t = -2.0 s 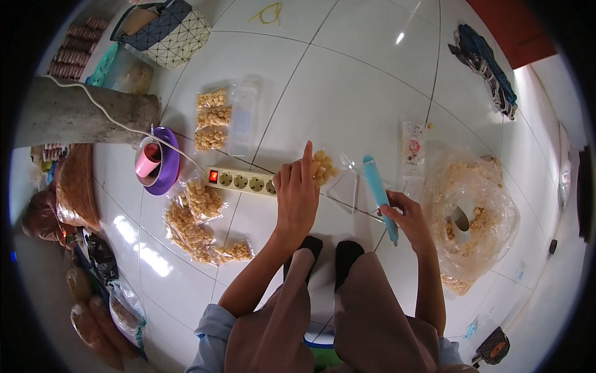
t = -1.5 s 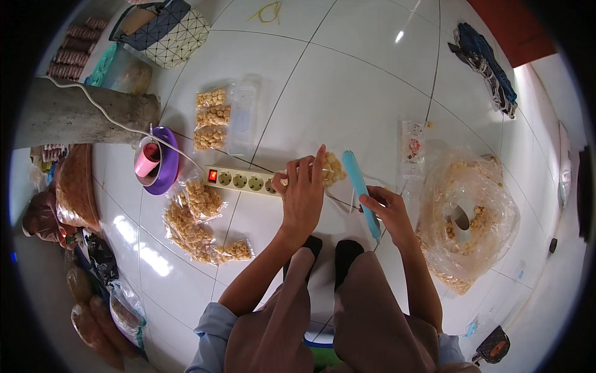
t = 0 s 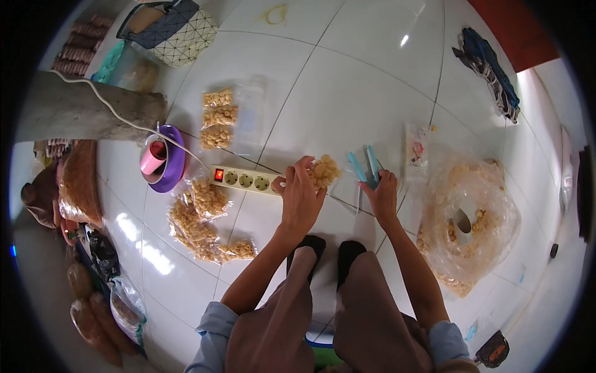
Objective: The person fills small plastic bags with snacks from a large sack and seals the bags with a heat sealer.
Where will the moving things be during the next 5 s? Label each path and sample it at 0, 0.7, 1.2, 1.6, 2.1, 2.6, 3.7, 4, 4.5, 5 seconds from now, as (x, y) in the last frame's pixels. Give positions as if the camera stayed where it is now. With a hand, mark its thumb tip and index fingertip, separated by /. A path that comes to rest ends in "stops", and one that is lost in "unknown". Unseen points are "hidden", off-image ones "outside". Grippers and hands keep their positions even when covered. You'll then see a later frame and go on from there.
small clear snack bag: (324, 173) (190, 217) (208, 198) stops
printed pack of empty plastic bags: (417, 152) (417, 152) (417, 152) (417, 152) (417, 152) (417, 152) (391, 134) (393, 133) (393, 141) (395, 145)
left hand: (320, 188)/(311, 156) (197, 247)/(185, 238) (212, 248)/(197, 247) (209, 238)/(197, 237) (356, 210)/(351, 198) (404, 190)/(415, 174) (392, 167)/(408, 146) (392, 163)/(410, 144) (390, 138)/(395, 118) (389, 145)/(391, 136)
right hand: (361, 183)/(380, 171) (198, 241)/(198, 226) (218, 241)/(215, 228) (273, 218)/(270, 209) (436, 192)/(435, 186) (416, 202)/(417, 193) (406, 174)/(410, 156) (404, 175)/(408, 157) (399, 180)/(407, 160) (405, 182)/(411, 167)

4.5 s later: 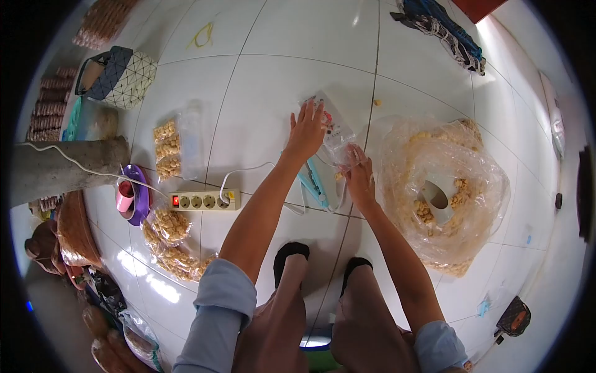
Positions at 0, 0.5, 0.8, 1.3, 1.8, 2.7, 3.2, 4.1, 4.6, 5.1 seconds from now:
small clear snack bag: hidden hidden (352, 151) (375, 163) hidden (463, 371) outside outside outside outside
left hand: (323, 126)/(323, 103) (324, 133)/(324, 124) (331, 135)/(329, 124) (338, 144)/(343, 123) unknown
right hand: (346, 168)/(349, 144) (353, 168)/(355, 150) (356, 159)/(360, 147) (388, 163)/(387, 157) unknown

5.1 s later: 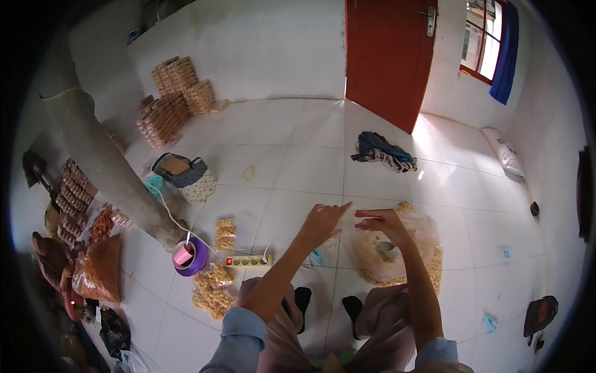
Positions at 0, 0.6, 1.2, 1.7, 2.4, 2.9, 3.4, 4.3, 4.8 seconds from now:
small clear snack bag: (348, 224) (341, 211) (407, 230) (386, 214) (366, 252) (363, 255) (377, 227) (389, 215) (388, 214)
white plastic scoop cup: (385, 247) (385, 247) (385, 247) (385, 247) (377, 256) (372, 263) (400, 235) (409, 201) (410, 199)
left hand: (343, 232)/(349, 204) (332, 212)/(324, 190) (403, 240)/(411, 219) (389, 220)/(388, 210) (371, 256)/(369, 249) (366, 259)/(365, 250) (383, 233)/(382, 222) (392, 222)/(392, 207) (391, 220)/(389, 208)
right hand: (365, 223)/(359, 213) (382, 212)/(376, 204) (415, 234)/(410, 224) (428, 219)/(426, 216) (409, 239)/(402, 233) (377, 263)/(370, 254) (407, 244)/(404, 224) (423, 209)/(414, 189) (423, 205)/(415, 187)

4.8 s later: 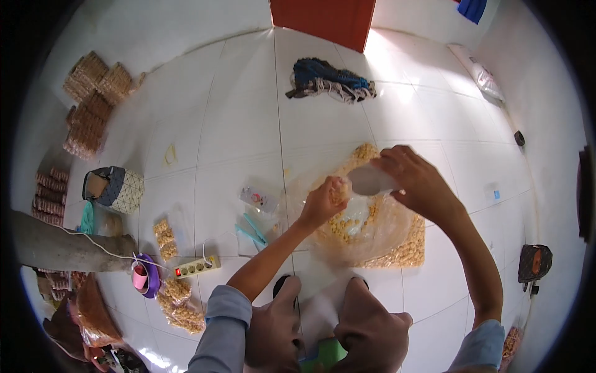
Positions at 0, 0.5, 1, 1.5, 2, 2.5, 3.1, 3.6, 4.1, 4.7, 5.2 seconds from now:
small clear snack bag: (340, 191) (305, 211) (325, 204) (345, 187) (340, 185) (345, 184) (371, 195) (375, 195) (378, 199) (380, 191) (382, 210)
white plastic scoop cup: (372, 179) (349, 214) (360, 202) (378, 175) (384, 174) (349, 218) stops
left hand: (346, 200)/(340, 182) (315, 213)/(306, 200) (333, 211)/(325, 192) (353, 197)/(346, 172) (346, 196)/(338, 173) (352, 195)/(342, 169) (380, 219)/(346, 172) (361, 209)/(356, 205) (376, 222)/(363, 182) (392, 211)/(387, 191) (386, 182)/(379, 184)
right hand: (396, 189)/(379, 162) (366, 215)/(355, 203) (371, 214)/(367, 189) (402, 185)/(387, 156) (400, 192)/(399, 160) (366, 198)/(374, 180) (393, 194)/(395, 189) (405, 195)/(410, 189) (402, 197)/(405, 188) (396, 186)/(395, 178) (401, 184)/(393, 185)

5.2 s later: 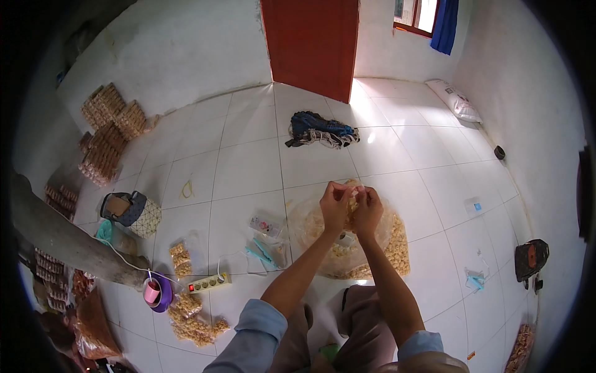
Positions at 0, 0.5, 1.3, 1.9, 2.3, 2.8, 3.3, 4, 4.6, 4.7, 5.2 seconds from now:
small clear snack bag: (351, 207) (348, 207) (338, 207) (301, 223) (300, 236) (316, 222) (322, 220) (317, 220) (319, 199) (309, 199) (209, 236)
white plastic scoop cup: (343, 237) (343, 237) (343, 237) (336, 232) (328, 235) (350, 216) (344, 201) (351, 210) hidden hidden hidden
left hand: (351, 188)/(346, 190) (343, 185)/(342, 186) (348, 217)/(336, 199) (311, 225)/(304, 220) (308, 239)/(303, 233) (323, 225)/(317, 217) (329, 225)/(321, 212) (324, 225)/(316, 214) (330, 210)/(327, 193) (322, 210)/(318, 190) (191, 219)/(198, 210)
right hand: (361, 189)/(357, 191) (362, 185)/(359, 185) (357, 197)/(359, 190) (342, 243)/(345, 227) (334, 235)/(328, 227) (360, 225)/(355, 207) (358, 211)/(349, 191) (360, 221)/(359, 203) (327, 185)/(327, 182) (316, 178)/(317, 177) (203, 206)/(210, 207)

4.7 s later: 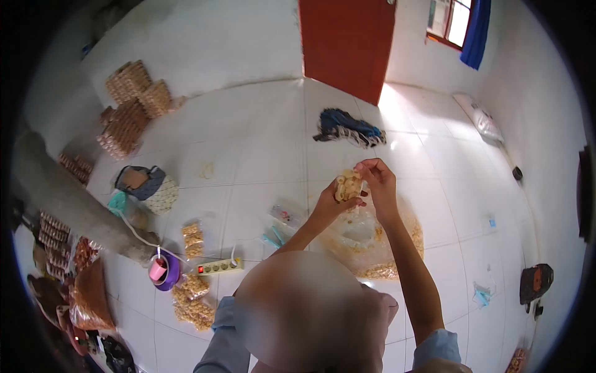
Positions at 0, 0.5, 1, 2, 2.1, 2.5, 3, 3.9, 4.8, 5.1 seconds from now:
small clear snack bag: (348, 186) (245, 209) (226, 213) (192, 233) (193, 234) (204, 227) (215, 222) (251, 252) (256, 254) hidden
left hand: (360, 198)/(356, 178) (230, 187)/(237, 179) (212, 197)/(215, 192) (172, 211)/(179, 214) (173, 212)/(179, 214) (203, 214)/(201, 208) (216, 222)/(214, 213) (249, 251)/(249, 247) (255, 253)/(255, 248) unknown
right hand: (359, 165)/(359, 165) (245, 175)/(251, 177) (229, 195)/(231, 193) (194, 204)/(198, 205) (194, 204)/(197, 206) (205, 195)/(208, 198) (220, 189)/(221, 194) (285, 246)/(291, 236) (272, 247)/(278, 241) (269, 247)/(274, 241)

